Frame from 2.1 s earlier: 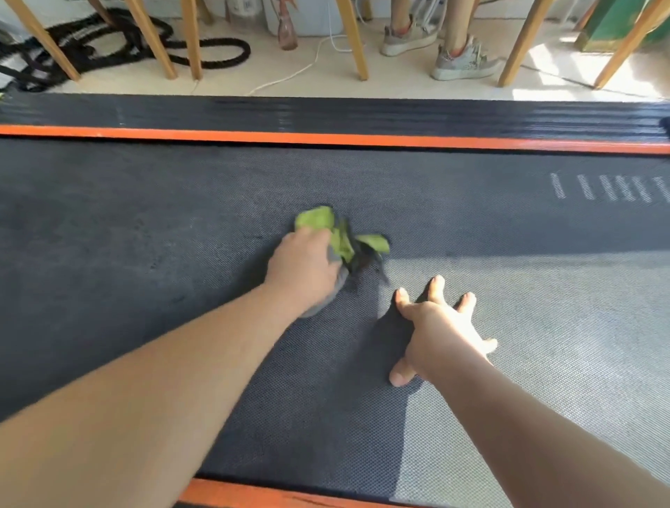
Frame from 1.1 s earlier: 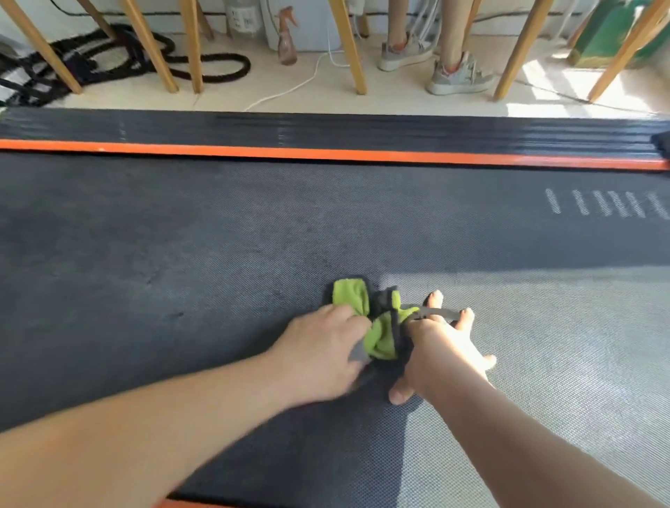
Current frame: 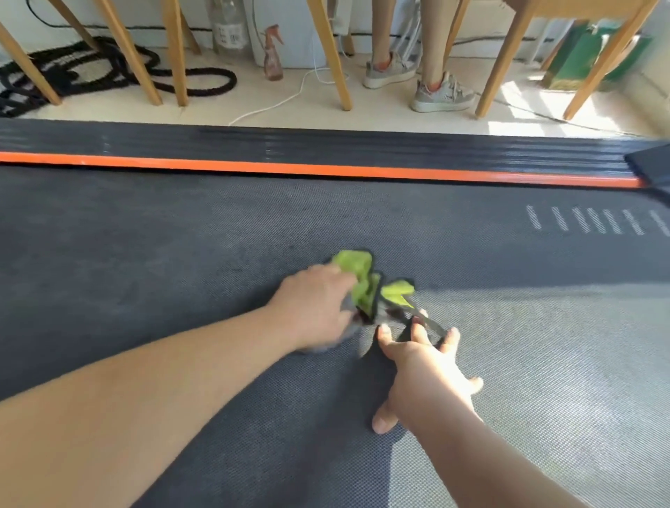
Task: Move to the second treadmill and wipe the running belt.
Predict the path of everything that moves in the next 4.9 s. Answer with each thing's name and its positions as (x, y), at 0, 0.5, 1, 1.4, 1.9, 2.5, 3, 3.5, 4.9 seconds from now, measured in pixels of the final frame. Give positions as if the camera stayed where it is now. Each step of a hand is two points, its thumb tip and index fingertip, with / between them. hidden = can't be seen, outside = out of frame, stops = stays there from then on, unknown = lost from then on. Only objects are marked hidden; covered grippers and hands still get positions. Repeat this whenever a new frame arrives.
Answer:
green and gray cleaning cloth: (361, 293) (313, 263) (363, 303) (376, 303) (335, 262) (370, 318) (337, 387) (312, 378) (202, 363)
left hand: (355, 306)/(344, 292) (333, 292)/(319, 286) (370, 331)/(359, 315) (373, 325)/(363, 313) (333, 276)/(319, 265) (372, 349)/(359, 331) (323, 415)/(321, 389) (288, 401)/(287, 384) (212, 381)/(188, 373)

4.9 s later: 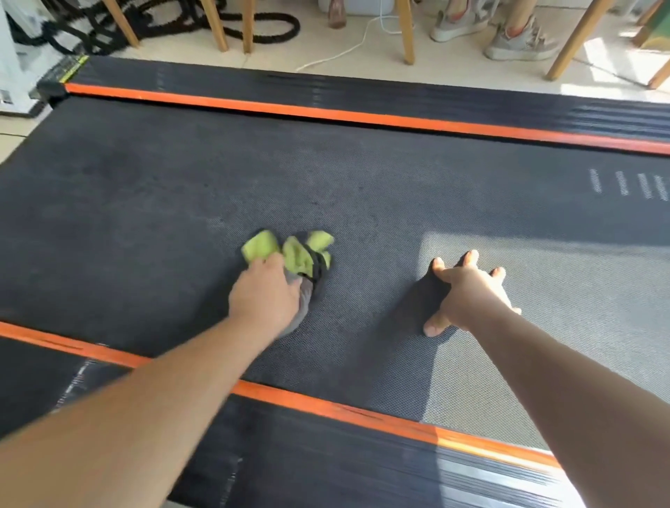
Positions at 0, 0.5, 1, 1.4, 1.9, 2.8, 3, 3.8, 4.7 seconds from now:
green and gray cleaning cloth: (293, 268) (339, 284) (383, 344) (371, 312) (415, 275) (475, 182) (489, 171) (389, 164) (494, 167)
left hand: (300, 282)/(282, 274) (359, 308)/(340, 298) (393, 375)/(380, 356) (373, 358)/(368, 338) (443, 271)/(408, 244) (386, 284)/(369, 214) stops
right hand: (422, 346)/(428, 265) (423, 346)/(429, 263) (423, 330)/(433, 259) (425, 332)/(440, 258) (430, 322)/(442, 267) (468, 194)/(472, 187) (466, 174)/(471, 168) (380, 187)/(384, 180) (479, 174)/(489, 171)

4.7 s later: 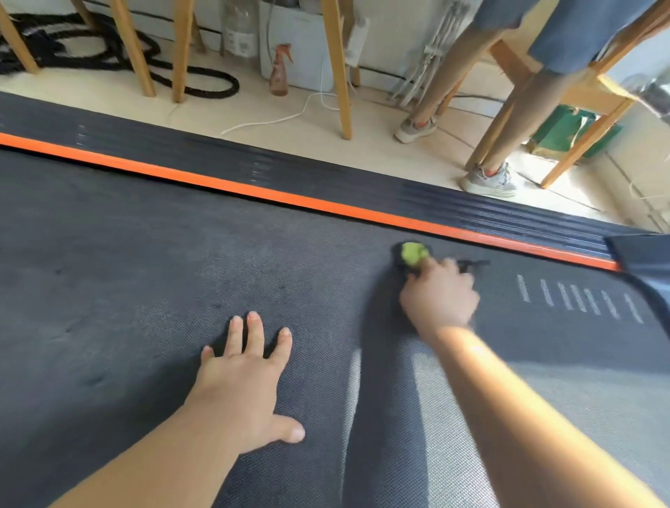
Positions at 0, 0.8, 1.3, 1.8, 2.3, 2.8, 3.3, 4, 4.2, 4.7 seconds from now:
green and gray cleaning cloth: (429, 269) (421, 303) (310, 301) (300, 249) (310, 247) (321, 254) (326, 261) (285, 316) (298, 308) (172, 327)
left hand: (304, 429)/(290, 322) (304, 429)/(288, 323) (305, 428)/(287, 324) (304, 427)/(288, 323) (302, 427)/(287, 322) (303, 427)/(286, 322) (302, 427)/(286, 324) (173, 457)/(144, 338) (177, 449)/(148, 334) (178, 445)/(149, 336)
right hand: (414, 277)/(424, 272) (424, 321)/(425, 312) (316, 328)/(320, 319) (283, 270)/(290, 260) (294, 259)/(303, 251) (302, 267)/(314, 261) (304, 273)/(313, 266) (277, 363)/(266, 300) (282, 324)/(284, 288) (141, 361)/(166, 335)

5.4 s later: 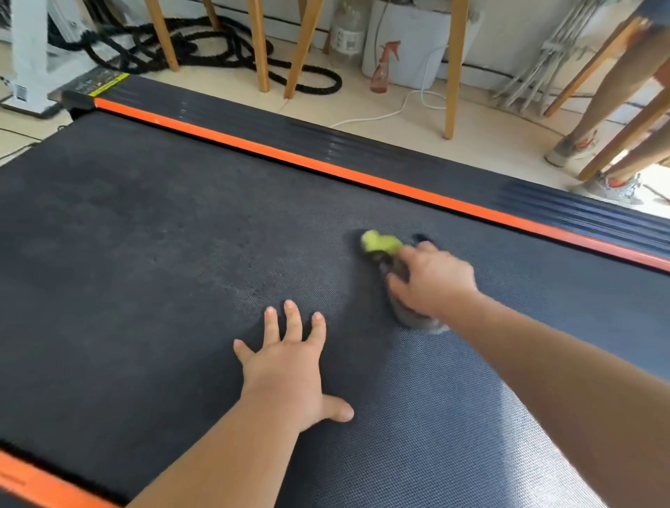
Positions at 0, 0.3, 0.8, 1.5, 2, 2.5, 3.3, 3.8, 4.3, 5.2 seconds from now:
green and gray cleaning cloth: (402, 274) (351, 319) (366, 309) (383, 306) (406, 264) (434, 278) (356, 400) (223, 352) (322, 364) (327, 369)
left hand: (351, 412)/(319, 309) (352, 411)/(320, 317) (352, 413)/(319, 311) (352, 409)/(320, 309) (354, 409)/(321, 305) (355, 410)/(320, 307) (377, 465)/(379, 413) (272, 371)/(260, 351) (335, 411)/(334, 383) (323, 387)/(342, 361)
right hand: (389, 272)/(402, 259) (340, 359)/(348, 340) (349, 337)/(362, 321) (373, 323)/(377, 302) (391, 276)/(399, 262) (411, 271)/(425, 272) (430, 464)/(427, 369) outside/(365, 379) outside/(363, 384) outside/(365, 386)

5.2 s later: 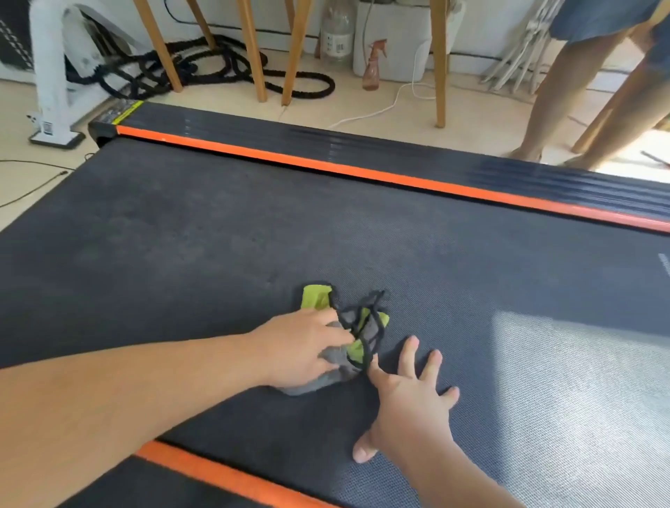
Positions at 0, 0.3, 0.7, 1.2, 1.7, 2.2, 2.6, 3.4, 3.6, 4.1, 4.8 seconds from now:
green and gray cleaning cloth: (337, 335) (360, 315) (345, 261) (405, 306) (400, 306) (373, 255) (400, 262) (430, 256) (415, 240) (424, 298) (413, 310)
left hand: (335, 350)/(350, 329) (366, 348)/(374, 323) (359, 277)/(356, 271) (403, 335)/(412, 316) (381, 319)/(398, 300) (375, 281)/(373, 264) (387, 270)/(402, 252) (406, 269)/(420, 250) (420, 269)/(426, 249) (383, 307)/(418, 291) (394, 340)/(420, 314)
right hand: (362, 454)/(371, 348) (363, 466)/(368, 352) (444, 426)/(431, 318) (447, 423)/(435, 326) (447, 422)/(435, 322) (447, 421)/(435, 319) (446, 418)/(436, 317) (450, 420)/(435, 317) (449, 420)/(437, 317) (449, 422)/(434, 323) (445, 426)/(436, 329)

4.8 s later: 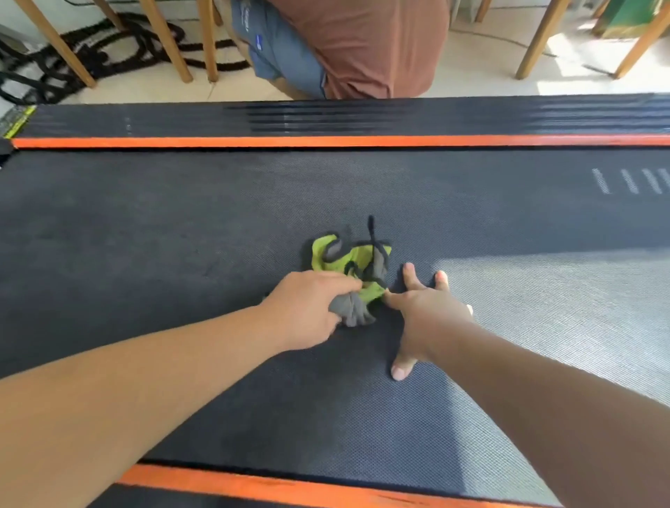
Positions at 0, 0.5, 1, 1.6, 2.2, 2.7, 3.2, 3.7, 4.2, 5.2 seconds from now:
green and gray cleaning cloth: (351, 277) (411, 375) (496, 382) (428, 302) (316, 407) (276, 373) (184, 369) (283, 309) (237, 279) (347, 180)
left hand: (336, 310)/(359, 278) (396, 414)/(419, 382) (501, 429)/(501, 395) (420, 334)/(422, 304) (316, 460)/(327, 391) (267, 401)/(269, 362) (142, 371)/(147, 313) (206, 292)/(201, 257) (196, 288)/(193, 253) (196, 290)/(198, 259)
right hand: (394, 382)/(380, 289) (498, 335)/(485, 344) (523, 381)/(527, 426) (479, 339)/(476, 361) (324, 423)/(342, 439) (278, 313)/(274, 323) (130, 379)/(169, 337) (270, 320)/(284, 295) (222, 297)/(242, 290) (335, 168)/(354, 158)

